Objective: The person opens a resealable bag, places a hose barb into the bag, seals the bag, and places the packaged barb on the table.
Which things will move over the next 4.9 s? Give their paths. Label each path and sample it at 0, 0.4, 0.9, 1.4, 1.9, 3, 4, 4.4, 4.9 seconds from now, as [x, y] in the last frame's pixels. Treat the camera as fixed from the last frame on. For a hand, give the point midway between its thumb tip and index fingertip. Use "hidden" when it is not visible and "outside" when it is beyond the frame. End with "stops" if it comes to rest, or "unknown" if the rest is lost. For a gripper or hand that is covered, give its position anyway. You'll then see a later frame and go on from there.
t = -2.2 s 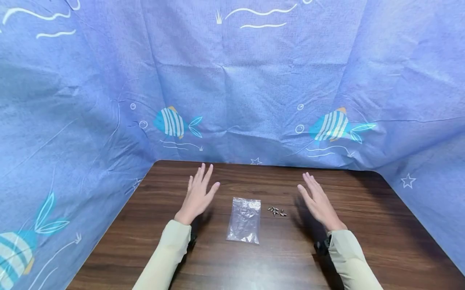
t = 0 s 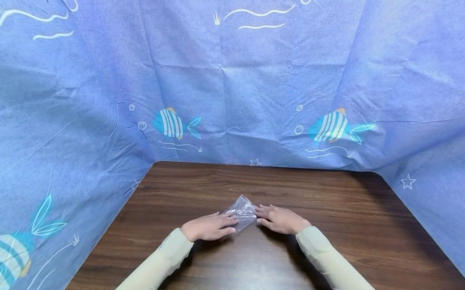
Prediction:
clear resealable plastic bag: [240, 214] [237, 211] [236, 209] [236, 209] [237, 211] [234, 209] stops
left hand: [237, 227] [231, 220] [226, 215] [233, 207] [246, 203] [247, 209] stops
right hand: [257, 218] [256, 223] [251, 229] [253, 218] [257, 202] [250, 206] stops

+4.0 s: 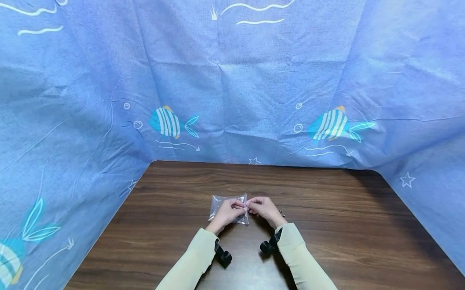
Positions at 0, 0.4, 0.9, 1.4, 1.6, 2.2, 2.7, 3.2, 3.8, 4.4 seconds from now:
left hand: [246, 211] [246, 211] [245, 210] [245, 210] [243, 210] [238, 208] [231, 208] [231, 208] [242, 203] [246, 206]
right hand: [246, 206] [246, 207] [248, 208] [248, 208] [248, 208] [251, 207] stops

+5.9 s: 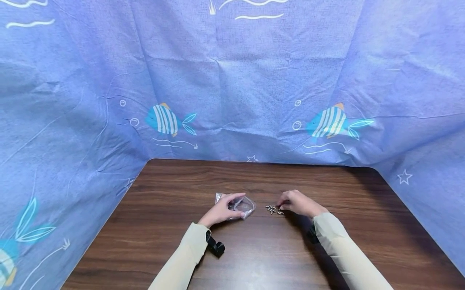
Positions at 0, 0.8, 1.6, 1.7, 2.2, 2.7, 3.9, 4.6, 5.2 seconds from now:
small metal hose barb: hidden [278, 209] [277, 208] [277, 207] [274, 204] [268, 200] [251, 200] [242, 208] [242, 208]
right hand: [280, 208] [279, 211] [280, 210] [279, 209] [277, 205] [271, 202] [252, 202] [256, 203] [269, 205]

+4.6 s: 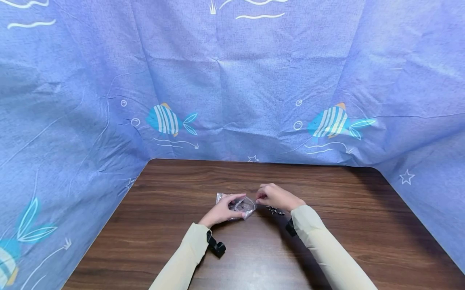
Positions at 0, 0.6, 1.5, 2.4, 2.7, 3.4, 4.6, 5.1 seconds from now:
small metal hose barb: hidden hidden [274, 207] [273, 206] [273, 206] [272, 204] [268, 200] [263, 200]
right hand: [257, 203] [270, 205] [276, 209] [276, 209] [276, 210] [278, 209] [270, 202] [266, 200]

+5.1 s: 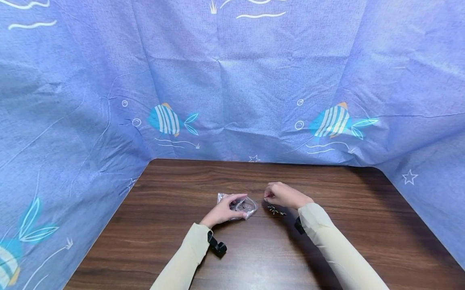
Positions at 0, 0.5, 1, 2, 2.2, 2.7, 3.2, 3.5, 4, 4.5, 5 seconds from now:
small metal hose barb: [264, 200] [258, 200] [253, 200] [246, 207] stops
right hand: [267, 201] [261, 201] [255, 203] [258, 204] [263, 205] [274, 208] [282, 214] [284, 216] stops

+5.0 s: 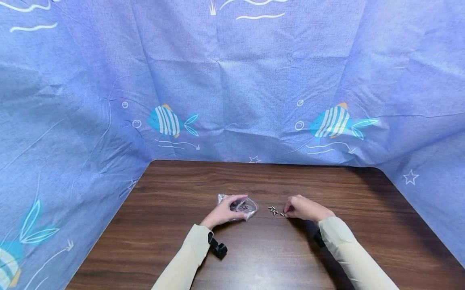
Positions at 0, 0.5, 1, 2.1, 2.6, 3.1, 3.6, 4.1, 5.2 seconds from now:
small metal hose barb: [286, 215] [285, 215] [284, 213] [271, 202] [261, 203] [256, 204] [253, 204] [247, 210] [247, 210]
right hand: [287, 217] [287, 216] [286, 214] [273, 204] [263, 204] [257, 206] [254, 206] [263, 206] [283, 219]

